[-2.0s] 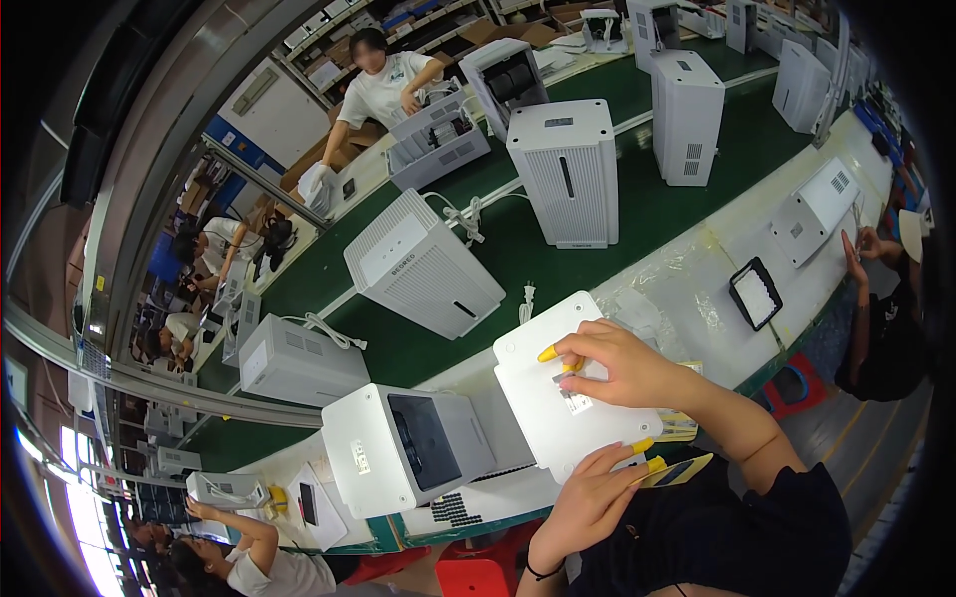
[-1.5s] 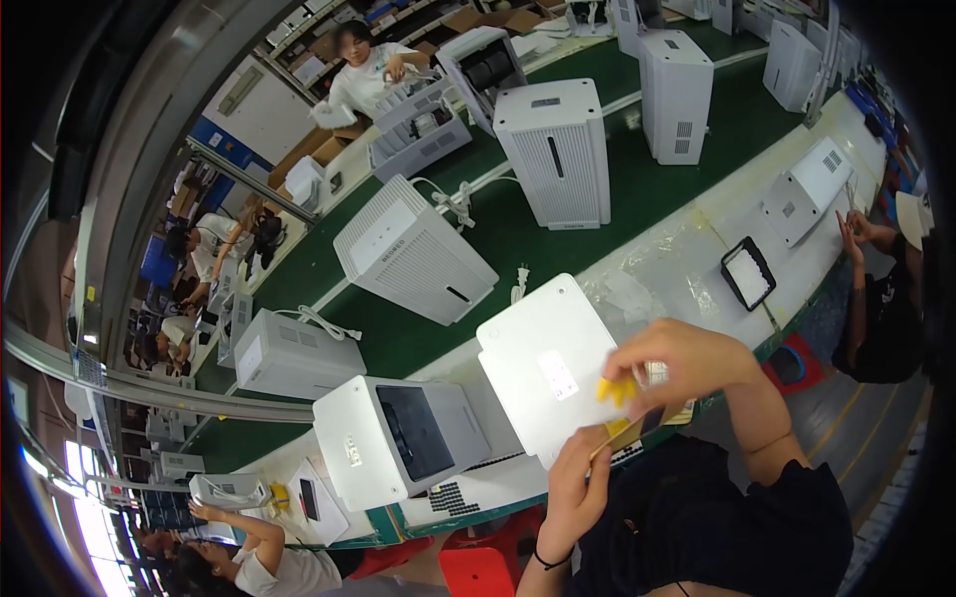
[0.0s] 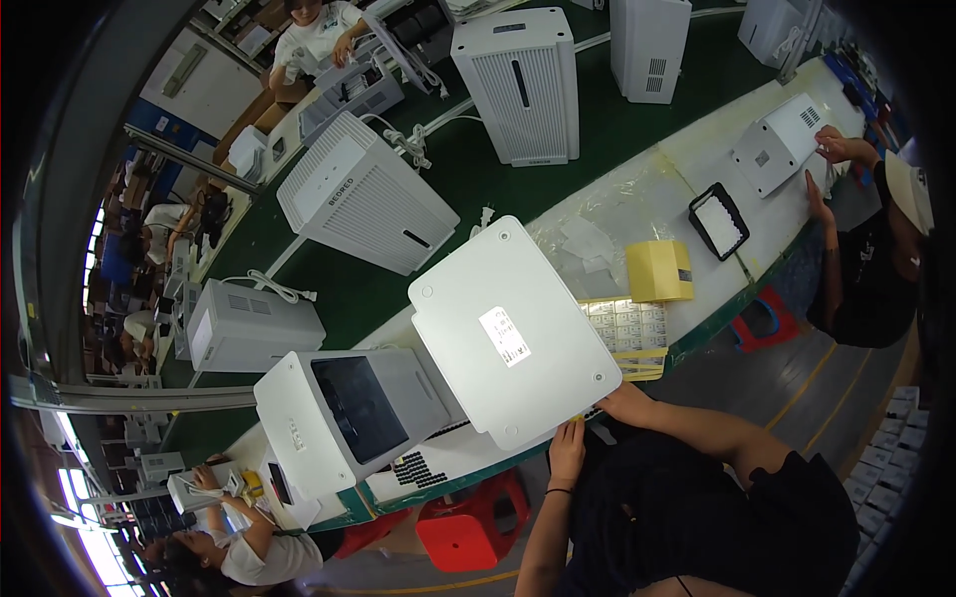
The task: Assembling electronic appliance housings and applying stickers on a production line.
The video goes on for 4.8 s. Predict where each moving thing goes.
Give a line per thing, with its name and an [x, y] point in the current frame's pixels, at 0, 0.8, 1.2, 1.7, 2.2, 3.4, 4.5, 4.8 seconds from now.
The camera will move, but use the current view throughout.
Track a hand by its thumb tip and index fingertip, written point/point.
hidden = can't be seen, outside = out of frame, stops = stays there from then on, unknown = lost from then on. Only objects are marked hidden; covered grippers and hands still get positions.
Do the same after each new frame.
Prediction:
white dehumidifier: [511, 334] [511, 334] [511, 334] [511, 334] [511, 334] [511, 334] [511, 334] [466, 382]
left hand: [578, 435]/[580, 419] [573, 440]/[579, 423] [547, 449]/[533, 439] [488, 486]/[454, 472] [463, 471]/[419, 466] [408, 483]/[387, 482] [359, 390]/[325, 381] [357, 365]/[325, 354]
right hand: [601, 408]/[596, 403] [616, 400]/[629, 386] [583, 397]/[584, 388] [570, 395]/[581, 394] [565, 408]/[572, 407] [467, 309]/[474, 292] [438, 314]/[439, 297] [422, 313]/[415, 291]

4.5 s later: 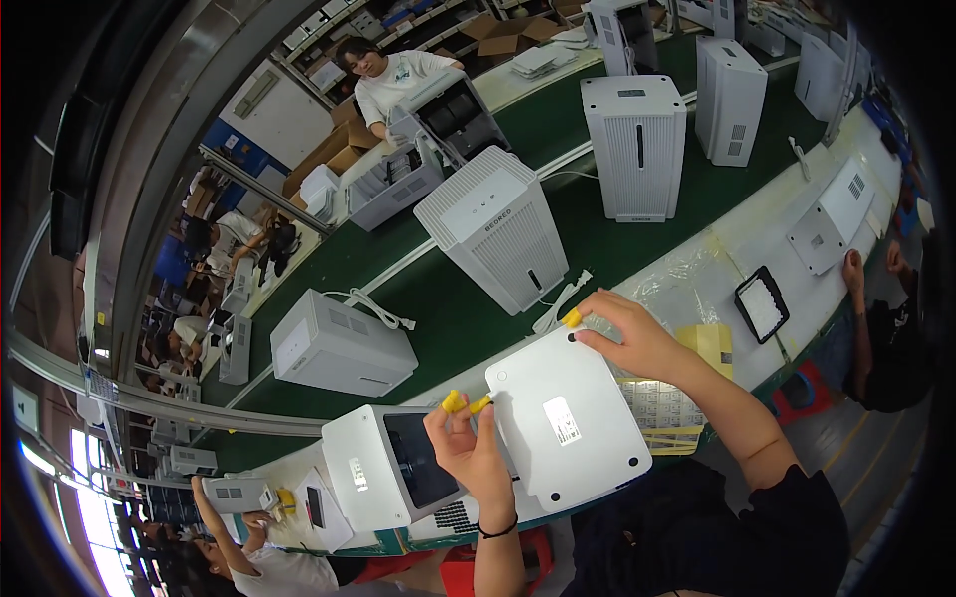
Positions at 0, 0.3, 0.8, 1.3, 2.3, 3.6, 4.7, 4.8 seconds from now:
white dehumidifier: [568, 418] [560, 420] [553, 424] [534, 429] [401, 292] [463, 352] [427, 265] [427, 265]
white dehumidifier: [493, 228] [493, 228] [493, 228] [493, 228] [493, 228] [493, 228] [536, 227] [539, 227]
silver label sticker: [562, 421] [562, 421] [562, 421] [519, 437] [382, 290] [469, 409] [378, 241] [378, 241]
left hand: [488, 412]/[453, 400] [486, 388]/[456, 374] [485, 403]/[469, 382] [447, 459]/[416, 448] [493, 476]/[473, 467] [467, 398]/[414, 405] [382, 273]/[374, 263] [397, 290]/[393, 280]
right hand: [581, 340]/[581, 326] [562, 341]/[554, 321] [553, 350]/[550, 325] [562, 431]/[572, 367] [403, 265]/[410, 243] [427, 257]/[429, 249] [561, 206]/[577, 179] [569, 212]/[582, 184]

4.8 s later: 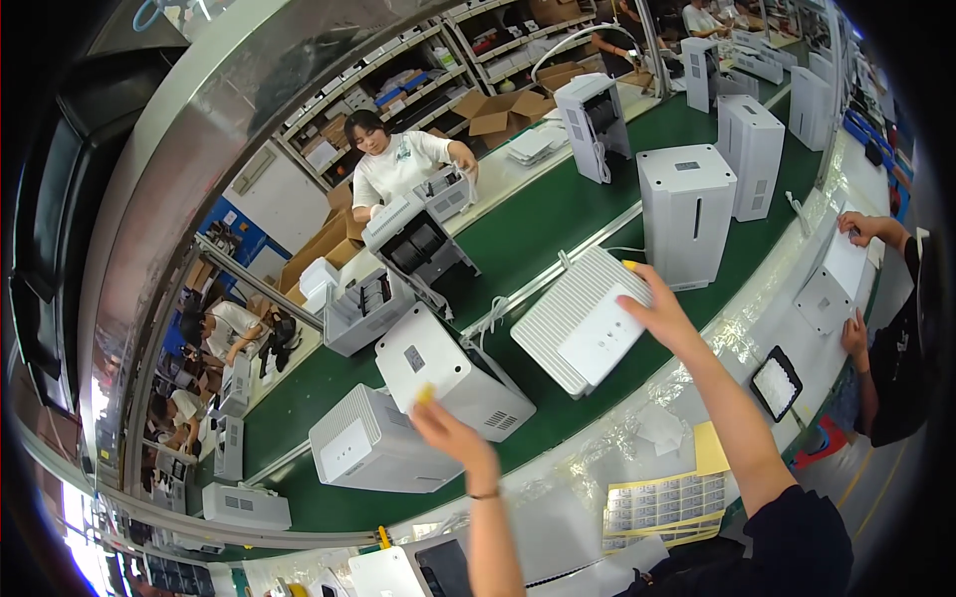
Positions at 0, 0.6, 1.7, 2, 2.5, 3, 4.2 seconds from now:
white dehumidifier: [583, 321] [638, 403] [576, 532] [576, 530] [571, 529] [559, 554] [559, 554]
yellow sticker backing sheet: [710, 446] [710, 446] [710, 446] [727, 444] [715, 441] [719, 434] outside
silver label sticker: [763, 435] [763, 435] [763, 435] [754, 440] [742, 447] [737, 440] outside
left hand: [437, 400]/[430, 389] [597, 441]/[616, 427] [626, 579]/[597, 563] [622, 576]/[597, 563] [620, 577]/[591, 563] outside outside
right hand: [619, 303]/[625, 272] [729, 392]/[705, 385] [601, 455]/[589, 459] [737, 434]/[751, 419] [726, 452]/[753, 432] [740, 424]/[745, 417] outside

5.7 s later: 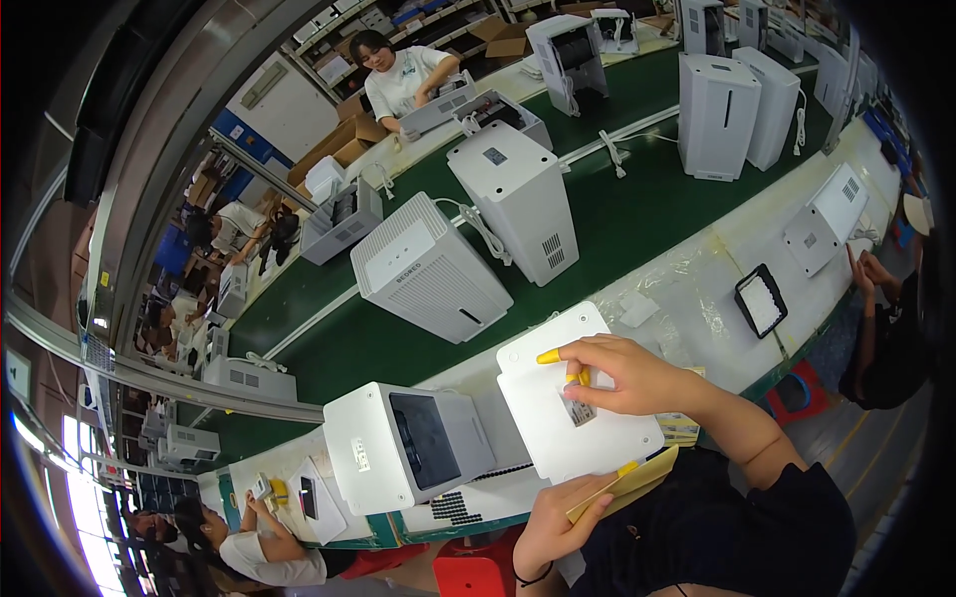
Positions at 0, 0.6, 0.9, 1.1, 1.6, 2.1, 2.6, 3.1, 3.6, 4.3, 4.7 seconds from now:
yellow sticker backing sheet: [630, 481] [628, 484] [627, 485] [626, 485] [623, 484] [680, 413] [669, 360] stops
silver label sticker: [578, 406] [572, 407] [572, 405] [572, 406] [520, 405] stops
left hand: [607, 499]/[611, 481] [598, 500]/[604, 482] [595, 501]/[600, 482] [592, 501]/[598, 483] [590, 505]/[595, 488] [591, 506]/[588, 492] [592, 497]/[585, 481] [594, 493]/[595, 483] [583, 491]/[581, 484] [485, 476]/[480, 478] [456, 476]/[453, 479]
right hand: [571, 398]/[557, 363] [561, 399]/[548, 364] [557, 399]/[546, 367] [556, 399]/[545, 369] [546, 357]/[541, 344] [693, 398]/[690, 393] [646, 466]/[641, 459] [625, 479]/[620, 475] [617, 456]/[620, 452] [522, 344]/[527, 330] [521, 350]/[523, 340]

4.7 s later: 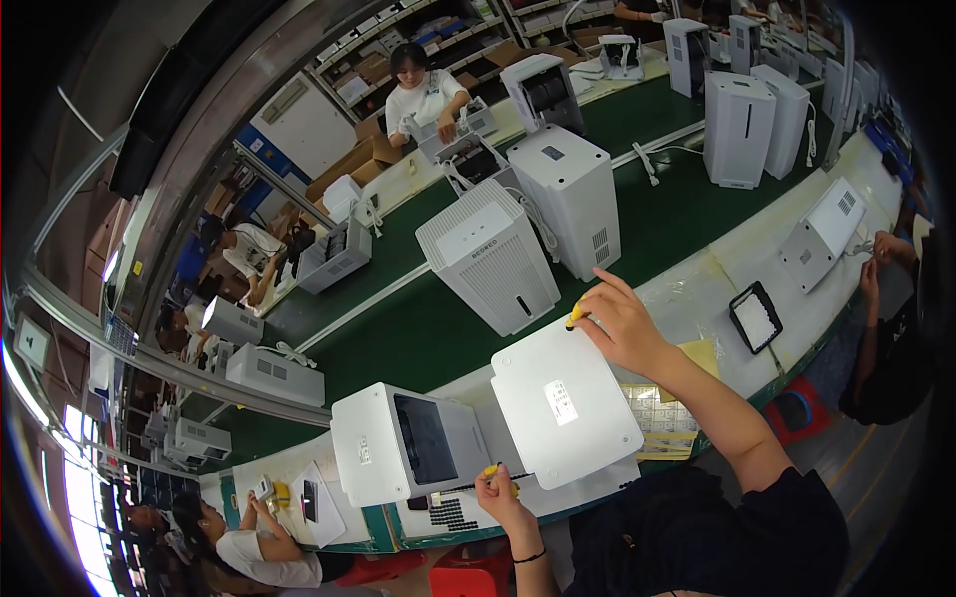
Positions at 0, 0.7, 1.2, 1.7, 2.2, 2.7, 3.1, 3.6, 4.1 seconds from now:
white dehumidifier: [565, 401] [553, 408] [544, 414] [531, 417] [496, 426] stops
left hand: [500, 467]/[496, 471] [476, 380]/[468, 381] [473, 373]/[467, 371] [464, 399]/[462, 391] [450, 471]/[409, 451] [453, 496]/[418, 478] [462, 502]/[437, 484] stops
right hand: [579, 326]/[583, 316] [545, 339]/[547, 308] [529, 346]/[537, 315] [518, 351]/[526, 321] [565, 453]/[572, 435] [563, 482]/[571, 465] [558, 492]/[567, 480] [548, 481]/[555, 466] [548, 491]/[550, 472]

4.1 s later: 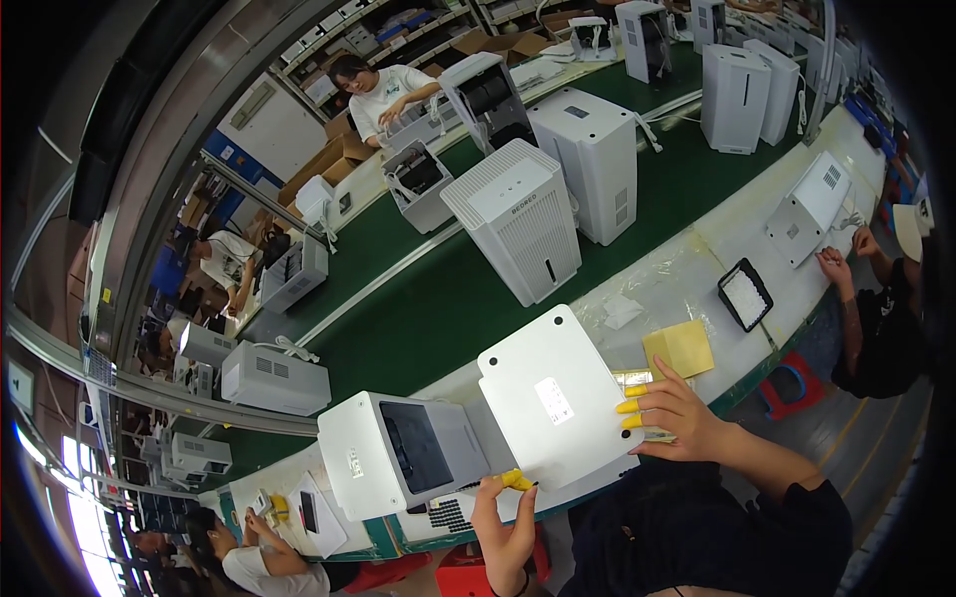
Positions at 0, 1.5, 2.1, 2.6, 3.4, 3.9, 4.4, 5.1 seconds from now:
white dehumidifier: [559, 400] [538, 406] [417, 322] [422, 268] [435, 257] stops
white dehumidifier: [514, 221] [514, 221] [514, 221] [514, 221] [531, 218] [595, 288] [579, 310] [540, 423]
silver label sticker: [554, 401] [538, 405] [390, 307] [413, 249] [398, 230] stops
left hand: [535, 492]/[506, 479] [524, 507]/[503, 502] [467, 509]/[440, 507] [481, 485]/[458, 475] [500, 417]/[487, 404] [539, 323]/[576, 320] [532, 365]/[558, 350] [550, 485]/[524, 459]
right hand: [634, 456]/[638, 433] [593, 404]/[588, 358] [395, 285]/[401, 286] [422, 223]/[432, 229] [558, 159]/[573, 161] [636, 229]/[631, 240] [675, 367]/[668, 329] [574, 346]/[568, 359]

